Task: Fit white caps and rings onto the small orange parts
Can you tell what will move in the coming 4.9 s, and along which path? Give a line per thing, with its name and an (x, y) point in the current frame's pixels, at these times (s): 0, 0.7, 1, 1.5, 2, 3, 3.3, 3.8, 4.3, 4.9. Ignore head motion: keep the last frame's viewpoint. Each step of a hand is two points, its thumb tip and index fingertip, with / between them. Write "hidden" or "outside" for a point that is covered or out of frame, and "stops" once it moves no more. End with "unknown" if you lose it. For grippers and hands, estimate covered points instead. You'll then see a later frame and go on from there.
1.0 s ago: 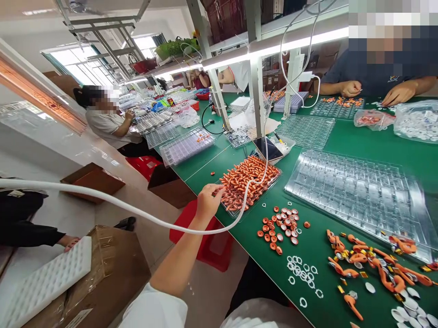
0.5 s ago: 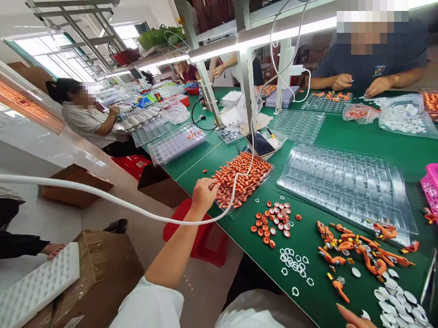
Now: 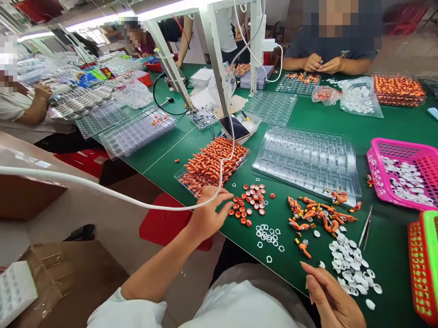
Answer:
small orange earbud body with yellow tab: (303, 248) (303, 248) (303, 248) (310, 248) (333, 280) (340, 296) (329, 297) (333, 304) (339, 295) (345, 300)
round copper-orange cap: hidden hidden (291, 251) (291, 251) (309, 261) (317, 265) (316, 263) stops
left hand: (229, 201)/(232, 195) (260, 216)/(258, 216) (294, 255)/(297, 254) (302, 258)/(308, 258) (313, 262)/(307, 257) (311, 258)/(317, 265) (305, 254)/(312, 259) (340, 297)/(336, 296) (333, 290)/(339, 297) (332, 290)/(335, 294)
right hand: (310, 284)/(304, 269) (321, 291)/(310, 276) (333, 277)/(328, 266) (317, 256)/(312, 252) (341, 292)/(339, 288) (343, 308)/(349, 301) (338, 311)/(349, 303) (341, 317)/(350, 308) (331, 301)/(333, 285) (341, 301)/(344, 303)

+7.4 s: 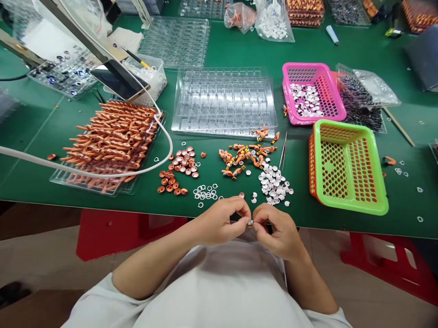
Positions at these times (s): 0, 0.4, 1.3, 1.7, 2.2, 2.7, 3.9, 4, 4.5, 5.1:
small orange earbud body with yellow tab: (251, 223) (262, 228) (263, 225) (267, 225) (267, 224) (256, 224) (256, 218) (257, 218) stops
left hand: (248, 220)/(247, 226) (228, 193)/(231, 197) (201, 177)/(208, 179) (242, 196)/(246, 188) (246, 201)/(248, 203) (256, 212)/(260, 206) (253, 219)/(260, 215) (253, 219)/(261, 216) (255, 218)/(261, 215) (256, 225)/(260, 221)
right hand: (257, 225)/(258, 230) (266, 224)/(267, 230) (268, 223)/(270, 229) (272, 222)/(274, 229) (271, 222)/(271, 228) (262, 227)/(261, 230) (261, 215)/(262, 223) (261, 215)/(263, 222) (260, 217)/(263, 221) (259, 220)/(262, 223)

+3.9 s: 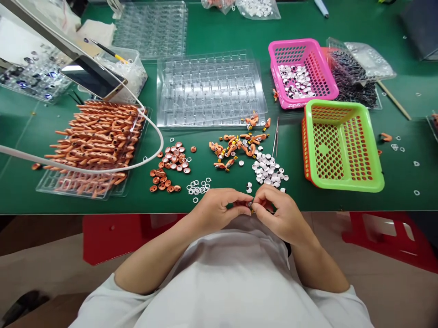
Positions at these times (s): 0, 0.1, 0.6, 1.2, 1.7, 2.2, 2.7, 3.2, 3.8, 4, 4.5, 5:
right hand: (256, 204)/(257, 212) (255, 204)/(258, 211) (255, 206)/(258, 210) (253, 209)/(257, 212) (257, 205)/(255, 201) (256, 204)/(255, 200) (255, 204)/(254, 201) (252, 205)/(251, 203) (254, 205)/(252, 207) (251, 209)/(251, 208) (256, 206)/(256, 207) (255, 205)/(256, 211)

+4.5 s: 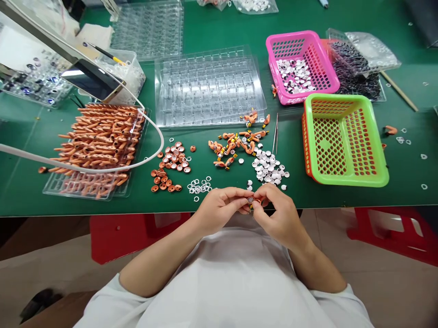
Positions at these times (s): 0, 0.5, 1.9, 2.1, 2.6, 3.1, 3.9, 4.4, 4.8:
small orange earbud body with yellow tab: (252, 204) (252, 200) (256, 190) (253, 194) (255, 205) (256, 196) (261, 196) (257, 194) (258, 189)
round copper-orange cap: (250, 200) hidden (251, 199) (252, 201) (254, 215) (259, 208) (260, 205) (258, 202) (258, 198)
left hand: (249, 201)/(255, 196) (246, 202)/(256, 199) (251, 194)/(253, 194) (251, 198)/(252, 197) (255, 209)/(263, 202) (255, 202)/(256, 197) (262, 198)/(262, 193) (257, 198)/(259, 192) (255, 195)/(260, 188)
right hand: (257, 204)/(256, 204) (256, 203)/(256, 208) (257, 204)/(254, 199) (262, 200)/(260, 199) (261, 205)/(257, 204) (262, 200)/(259, 198) (266, 199)/(266, 199) (265, 199)/(264, 197) (265, 200)/(262, 197)

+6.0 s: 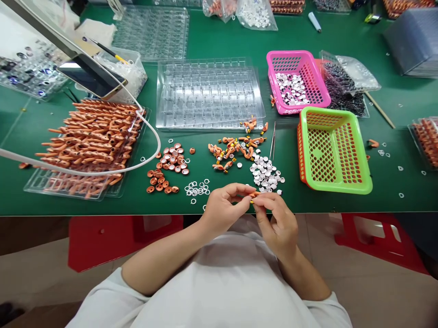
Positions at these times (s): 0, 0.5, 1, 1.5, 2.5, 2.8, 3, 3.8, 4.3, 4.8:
right hand: (260, 208)/(254, 202) (263, 204)/(257, 198) (259, 202)/(256, 201) (256, 203)/(258, 205) (252, 209)/(255, 201) (251, 206)/(252, 200) (252, 205)/(251, 200) (250, 207)/(250, 203) (254, 203)/(255, 196) (256, 199)/(258, 193)

